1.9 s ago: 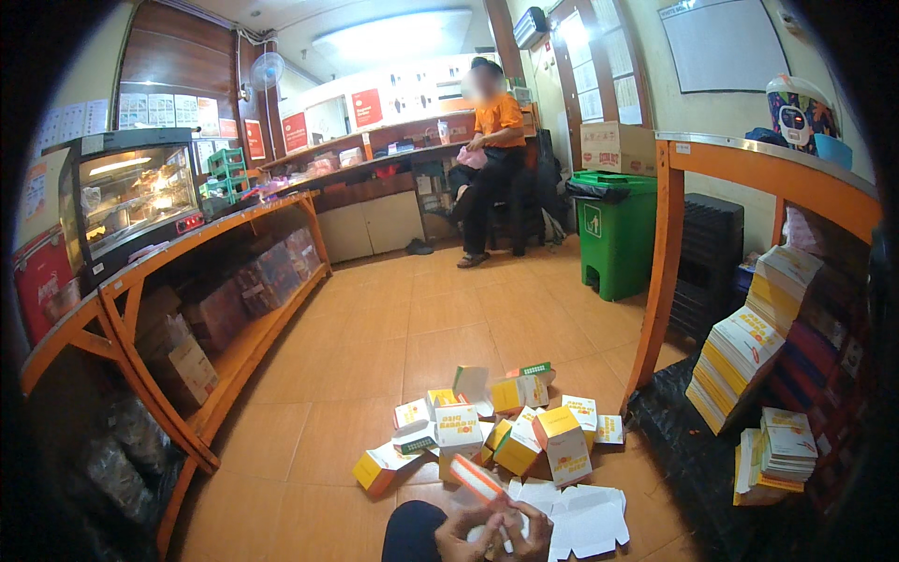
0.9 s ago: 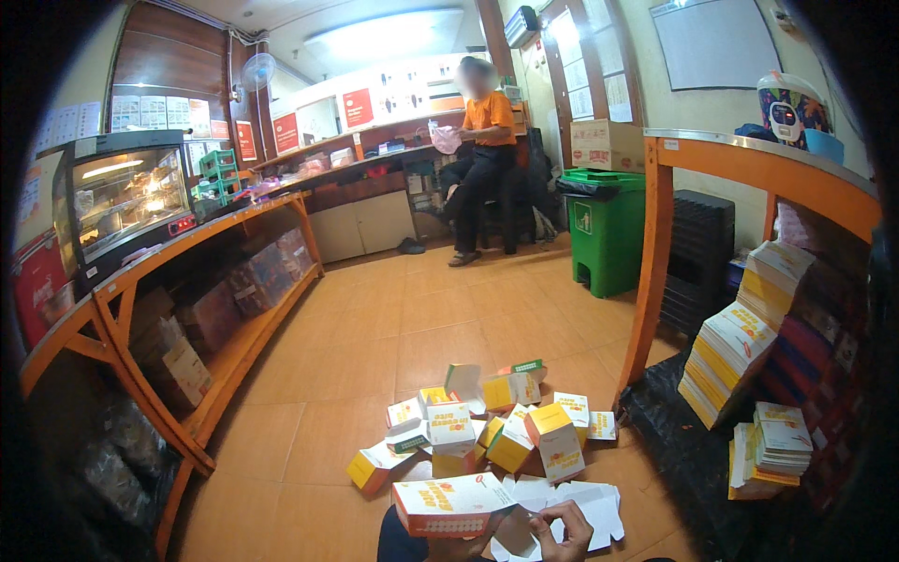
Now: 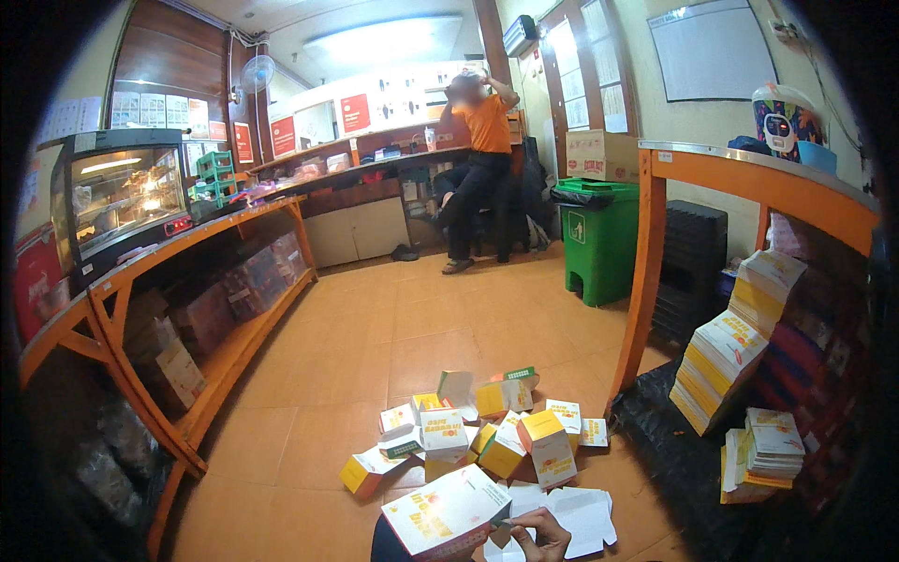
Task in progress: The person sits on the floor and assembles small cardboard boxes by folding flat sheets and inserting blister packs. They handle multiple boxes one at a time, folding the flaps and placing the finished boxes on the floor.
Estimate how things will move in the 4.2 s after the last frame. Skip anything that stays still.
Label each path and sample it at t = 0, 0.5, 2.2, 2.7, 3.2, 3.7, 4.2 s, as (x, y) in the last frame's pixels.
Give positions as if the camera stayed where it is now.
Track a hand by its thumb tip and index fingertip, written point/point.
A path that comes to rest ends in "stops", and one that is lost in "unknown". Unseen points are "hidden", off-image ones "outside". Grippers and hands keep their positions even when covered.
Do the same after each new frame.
white, yellow and green cardboard food box: (447, 514) (455, 514) (474, 523) (538, 516) (503, 529) (466, 526) (508, 533)
left hand: (492, 522)/(496, 513) (498, 526)/(501, 517) (495, 519)/(495, 516) (494, 555)/(503, 543) (488, 518)/(482, 500) (440, 492)/(439, 481) (475, 536)/(483, 527)
right hand: (512, 528)/(511, 523) (491, 530)/(508, 498) (507, 529)/(512, 519) (553, 509)/(553, 491) (517, 520)/(522, 505) (485, 532)/(490, 515) (527, 532)/(529, 514)

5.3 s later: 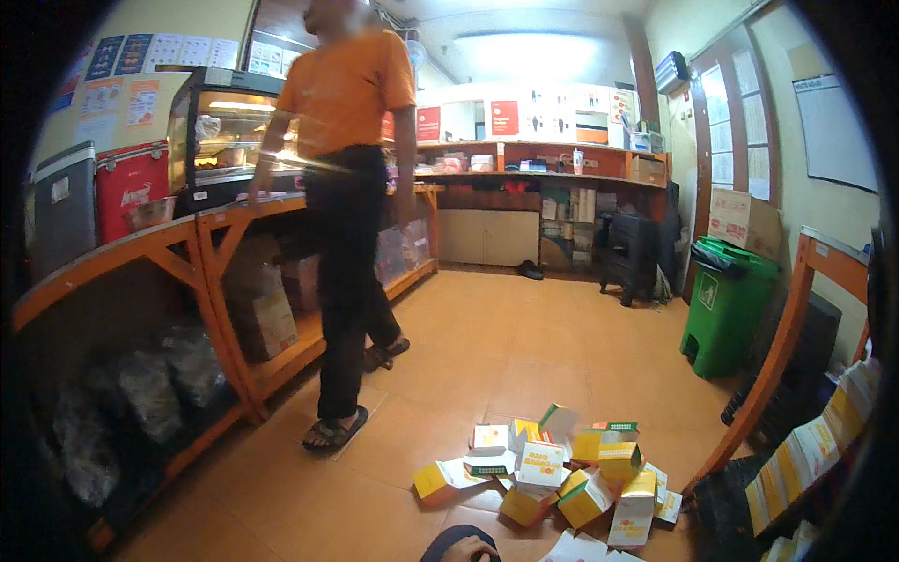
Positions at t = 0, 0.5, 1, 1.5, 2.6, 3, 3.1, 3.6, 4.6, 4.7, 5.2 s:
foldable printed cardboard food box: (587, 552) outside outside outside outside outside outside outside outside (570, 557) (554, 561)
left hand: (488, 554)/(490, 551) (485, 555)/(490, 555) outside outside/(551, 558) outside outside outside outside outside outside outside/(560, 555)
right hand: outside/(582, 561) outside outside outside outside outside outside outside outside/(623, 561) outside outside

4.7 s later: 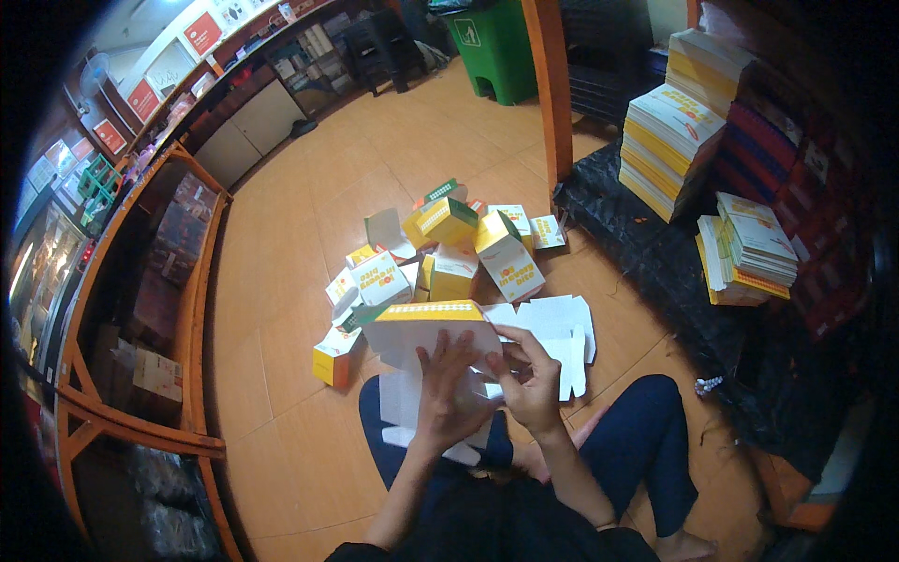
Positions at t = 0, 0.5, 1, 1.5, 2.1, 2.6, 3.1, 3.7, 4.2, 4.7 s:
foldable printed cardboard food box: (428, 358) (417, 372) (429, 359) (399, 359) (379, 365) (414, 382) (424, 389) (428, 385) (420, 381) (421, 380)
left hand: (493, 392)/(472, 348) (445, 373)/(434, 357) (455, 375)/(452, 359) (426, 369)/(394, 340) (452, 380)/(450, 377) (451, 379)/(456, 374) (463, 383)/(465, 374) (472, 389)/(458, 369) (470, 386)/(462, 369) (460, 387)/(458, 370)
right hand: (490, 355)/(492, 332) (466, 382)/(458, 358) (471, 378)/(471, 367) (470, 371)/(475, 357) (473, 381)/(465, 345) (472, 388)/(466, 374) (479, 389)/(473, 379) (481, 389)/(476, 381) (480, 386)/(477, 381) (474, 391)/(470, 382)

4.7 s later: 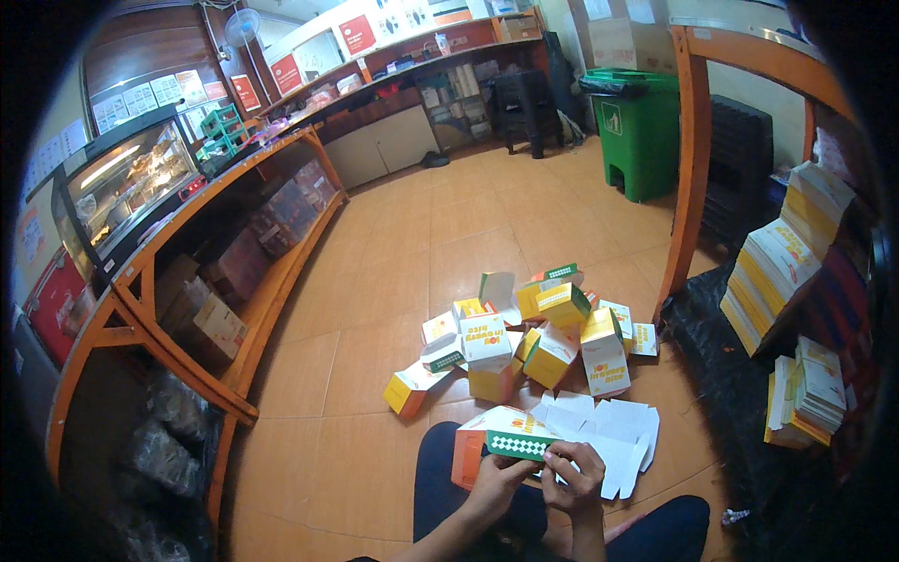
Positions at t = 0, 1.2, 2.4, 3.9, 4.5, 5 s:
foldable printed cardboard food box: (503, 443) (496, 433) (535, 445) (496, 428) (495, 446) (527, 450)
left hand: (534, 459)/(537, 444) (521, 445)/(525, 432) (541, 443)/(538, 433) (522, 441)/(504, 420) (537, 451)/(526, 422) (541, 481)/(542, 446)
right hand: (546, 467)/(549, 458) (540, 452)/(556, 437) (555, 454)/(561, 439) (558, 451)/(563, 445) (555, 448)/(556, 439) (560, 441)/(574, 413)

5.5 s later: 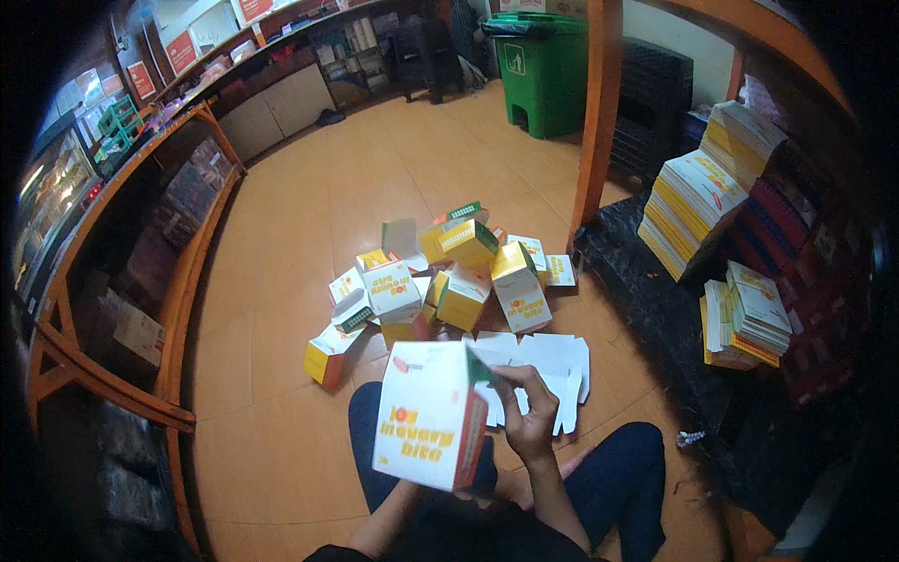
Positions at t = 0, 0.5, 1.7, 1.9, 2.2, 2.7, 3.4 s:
foldable printed cardboard food box: (430, 412) (446, 395) (477, 420) (468, 419) (468, 422) (435, 418) (479, 426)
left hand: (475, 412)/(465, 384) (479, 400)/(477, 385) (451, 428)/(446, 383) (454, 405)/(437, 370) (448, 400)/(445, 378) (401, 385)/(401, 372) (449, 406)/(455, 389)
right hand: (494, 385)/(496, 371) (499, 386)/(504, 379) (494, 381)/(490, 371) (481, 384)/(481, 373) (473, 389)/(478, 380) (454, 413)/(452, 396) (491, 421)/(492, 384)

